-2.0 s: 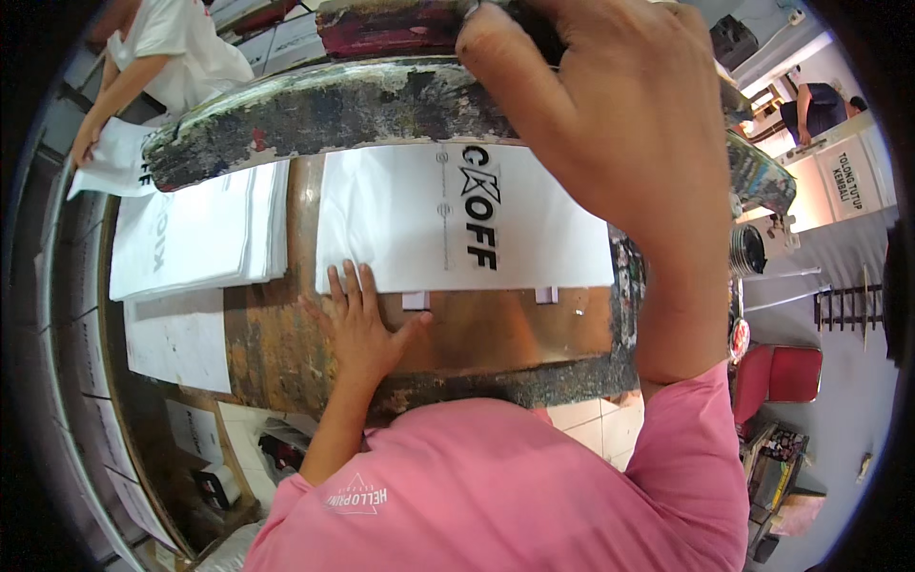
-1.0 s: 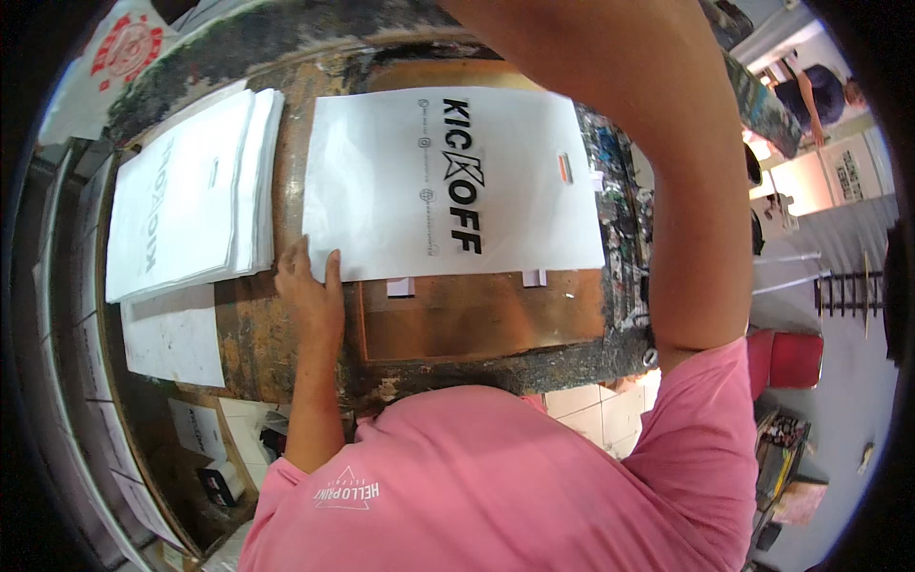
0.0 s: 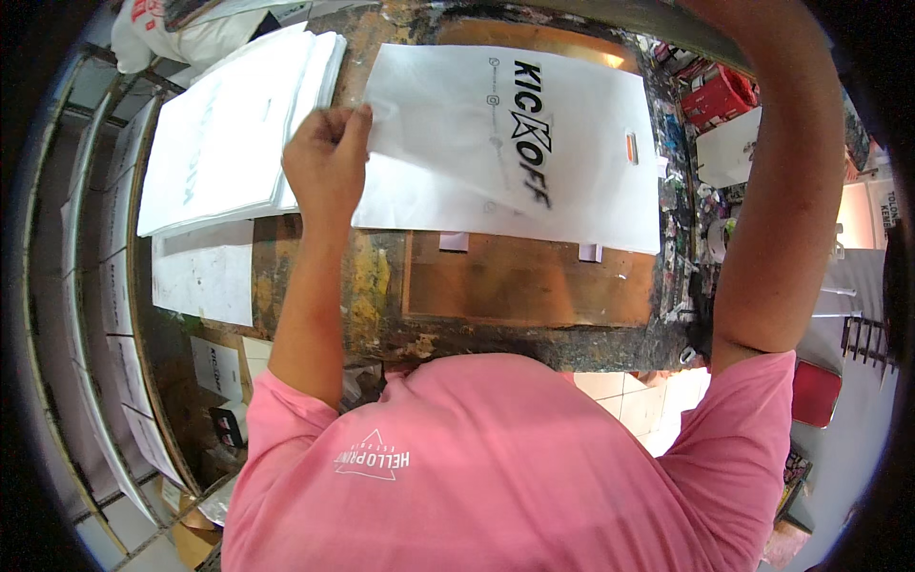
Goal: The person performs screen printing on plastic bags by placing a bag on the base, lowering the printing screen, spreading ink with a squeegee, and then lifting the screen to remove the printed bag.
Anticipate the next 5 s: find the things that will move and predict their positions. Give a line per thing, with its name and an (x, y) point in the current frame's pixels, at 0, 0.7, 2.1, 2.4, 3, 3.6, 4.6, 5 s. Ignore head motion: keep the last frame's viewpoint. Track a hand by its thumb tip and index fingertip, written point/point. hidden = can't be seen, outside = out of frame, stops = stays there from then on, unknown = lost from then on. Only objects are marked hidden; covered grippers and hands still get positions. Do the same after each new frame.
ink-stained screen printing frame: (529, 7) outside (517, 148) (517, 149) (537, 129) outside outside (500, 60)
wooden squeegee: hidden outside (519, 79) (519, 27) (553, 248) outside outside (554, 33)
white KICKOFF plastic bag: (508, 140) (304, 161) (261, 76) (261, 76) (261, 76) (261, 76) hidden hidden
white KICKOFF plastic bag: (443, 212) (443, 212) hidden hidden hidden (507, 150) (321, 151) (245, 112)
left hand: (364, 116)/(353, 131) (164, 143)/(166, 147) (326, 305)/(374, 308) (315, 305)/(380, 284) (300, 296)/(366, 274) (459, 254)/(401, 202) (185, 169)/(176, 138) (241, 242)/(296, 137)

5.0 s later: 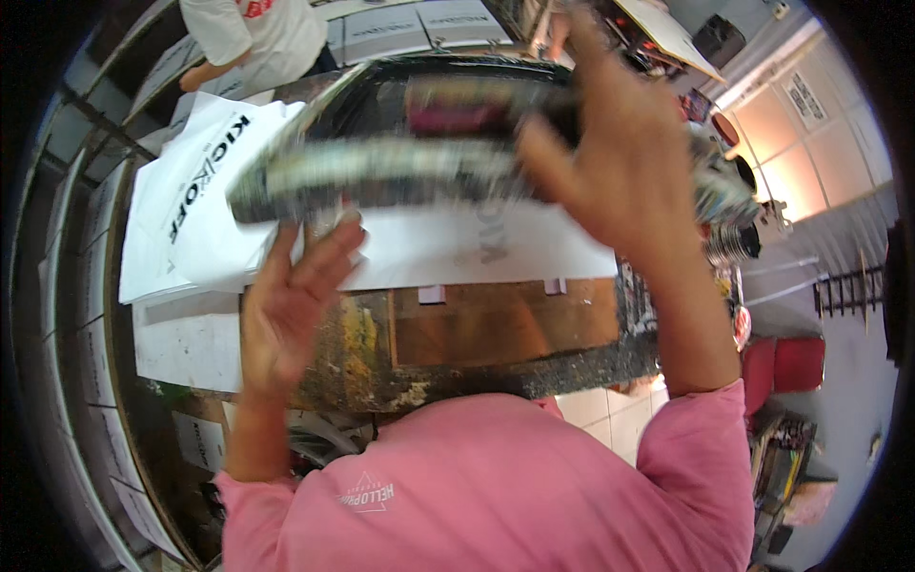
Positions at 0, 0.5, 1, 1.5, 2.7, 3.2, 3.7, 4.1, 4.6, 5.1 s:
ink-stained screen printing frame: (479, 136) (482, 196) (480, 202) (489, 197) hidden (401, 64) (444, 165) (472, 192) (478, 195) (480, 197)
wooden squeegee: (522, 109) (500, 282) (477, 95) (505, 247) hidden outside (527, 234) (495, 282) (477, 93) (499, 227)
white KICKOFF plastic bag: (479, 240) hidden hidden hidden (488, 183) (306, 219) (228, 193) stops
left hand: (249, 309)/(289, 207) (329, 345)/(378, 331) (312, 369)/(370, 336) (311, 359)/(373, 337) (400, 194)/(373, 169) (169, 244)/(157, 204) (293, 354)/(358, 278) (335, 347)/(387, 332) (318, 365)/(378, 344) (317, 358)/(376, 346)
right hand: (538, 135)/(556, 57) (478, 303)/(479, 271) (453, 101)/(463, 92) (478, 255)/(496, 232) unknown

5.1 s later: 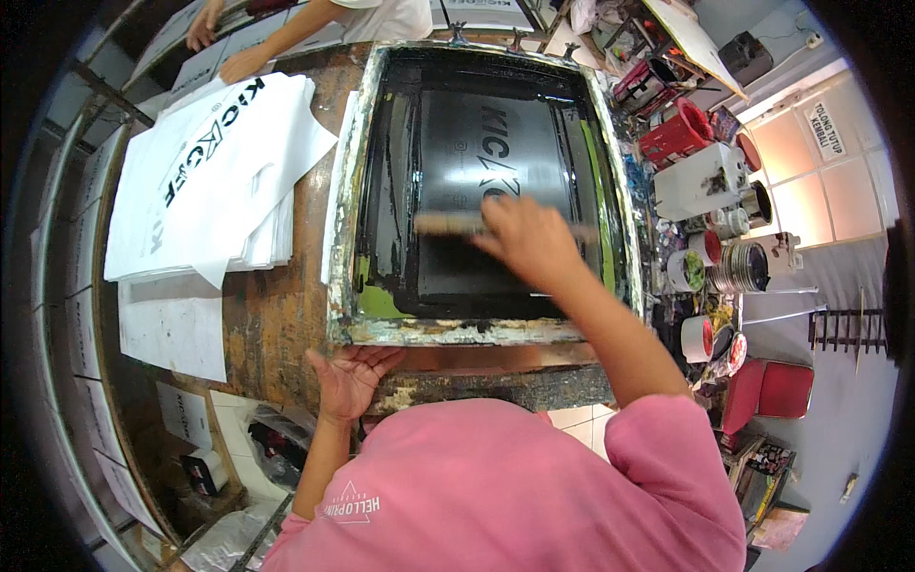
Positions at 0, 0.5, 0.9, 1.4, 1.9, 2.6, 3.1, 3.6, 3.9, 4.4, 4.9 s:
ink-stained screen printing frame: (486, 193) (540, 168) (493, 87) (454, 61) (427, 73) (466, 185) (462, 191) (475, 187) (483, 184) (540, 153) (540, 20)
wooden squeegee: (503, 229) (567, 121) (575, 14) outside (598, 18) (519, 304) (500, 171) (492, 86) (507, 229) (581, 128) (584, 32)
white KICKOFF plastic bag: (492, 227) (492, 227) (478, 221) (474, 205) (276, 210) (231, 191) (231, 191) (231, 191) (231, 191) (231, 191) hidden
white KICKOFF plastic bag: hidden hidden hidden (486, 227) (486, 227) (486, 227) (486, 227) (486, 227) (486, 227) (486, 227) (488, 187)
left hand: (302, 350)/(363, 343) (291, 315)/(329, 216) (421, 306)/(365, 260) (346, 225)/(320, 195) (147, 211)/(142, 187) (303, 333)/(371, 308) (346, 349)/(383, 334) (297, 366)/(366, 342) (302, 353)/(362, 339) (315, 332)/(354, 242) (420, 277)/(368, 233)
right hand: (477, 238)/(495, 215) (559, 147)/(607, 134) (619, 43)/(638, 38) outside (650, 43)/outside (510, 321)/(511, 283) (492, 184)/(488, 158) (473, 94)/(487, 84) (484, 235)/(501, 215) (565, 142)/(606, 133) outside/(658, 7)

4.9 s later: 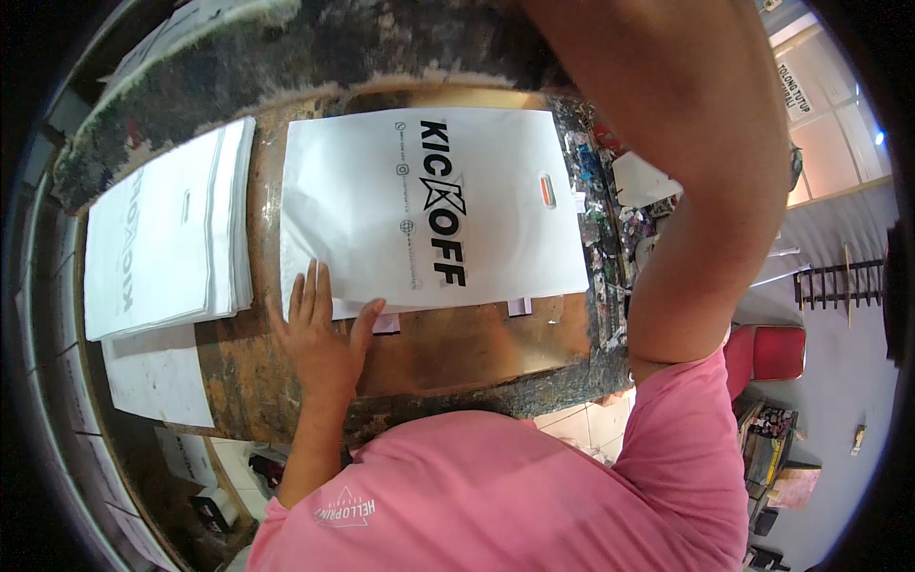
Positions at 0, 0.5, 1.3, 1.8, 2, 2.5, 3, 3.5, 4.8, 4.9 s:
ink-stained screen printing frame: (415, 36) (329, 29) (331, 88) (339, 96) (336, 96) (329, 98) (321, 129) (397, 114) (391, 53) (352, 52)
wooden squeegee: (475, 34) outside outside outside outside outside (460, 7) (451, 8) hidden hidden
white KICKOFF plastic bag: (429, 207) (349, 210) (233, 239) (224, 244) (218, 240) (203, 222) (184, 259) (73, 274) hidden hidden
white KICKOFF plastic bag: (154, 236) (154, 236) (154, 236) (154, 236) (154, 236) (154, 236) (181, 256) (206, 274) (434, 214) (417, 214)
left hand: (377, 304)/(320, 267) (216, 265)/(204, 245) (135, 255)/(127, 257) (124, 243)/(117, 240) (119, 235)/(114, 229) (82, 221)/(86, 225) (89, 259)/(77, 272) (283, 295)/(276, 282) (470, 340)/(448, 265) (466, 342)/(443, 268)
right hand: outside outside outside (573, 6)/outside (575, 6)/outside outside (530, 13)/outside outside/(536, 48) outside/(572, 10) outside

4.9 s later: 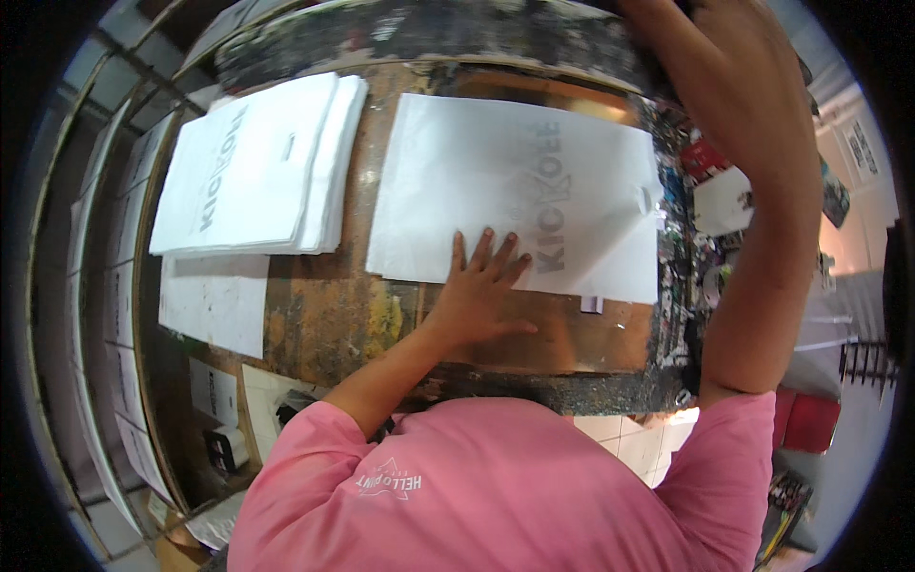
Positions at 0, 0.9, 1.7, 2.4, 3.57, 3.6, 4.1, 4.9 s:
ink-stained screen printing frame: (515, 31) (510, 25) (528, 199) (529, 198) (558, 60) (546, 51) (497, 8) (547, 70)
wooden squeegee: hidden outside (532, 310) (542, 88) hidden hidden hidden (607, 4)
white KICKOFF plastic bag: (518, 193) hidden hidden hidden (526, 196) (526, 195) (410, 186) (230, 200)
right hand: outside/(647, 17) outside (511, 324)/(512, 289) (515, 93)/(528, 84) outside/(663, 44) outside/(657, 32) outside outside

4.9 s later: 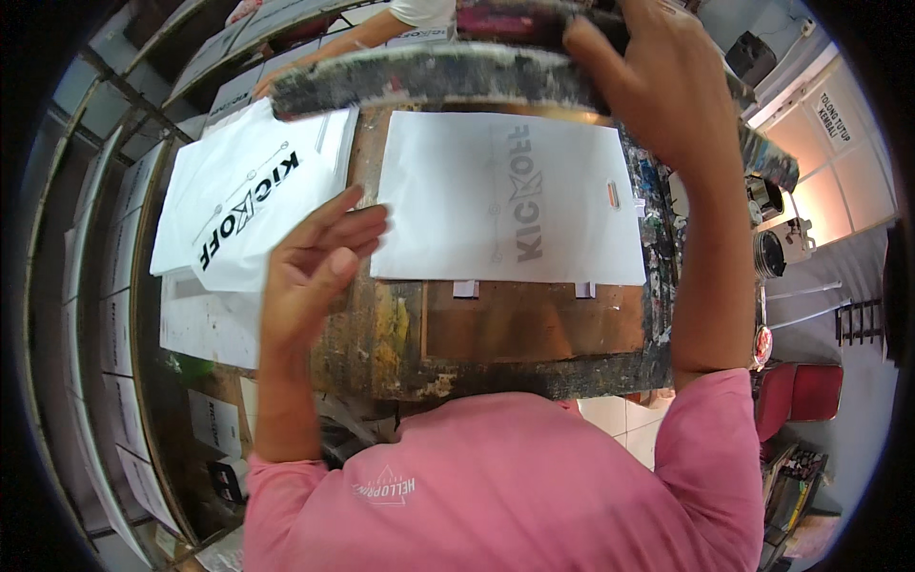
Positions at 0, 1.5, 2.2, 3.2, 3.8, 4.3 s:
ink-stained screen printing frame: (522, 74) (511, 205) (538, 191) (529, 37) (468, 17) (462, 26)
wooden squeegee: (565, 17) (509, 100) (555, 271) hidden outside outside
white KICKOFF plastic bag: (508, 197) hidden hidden (527, 160) (320, 213) (268, 219)
left hand: (331, 245)/(344, 190) (328, 359)/(386, 342) (298, 348)/(370, 312) (431, 199)/(410, 169) (188, 239)/(179, 212) (170, 251)/(168, 252)
right hand: (568, 7)/(592, 3) (483, 106)/(494, 96) (524, 281)/(548, 251) outside outside outside

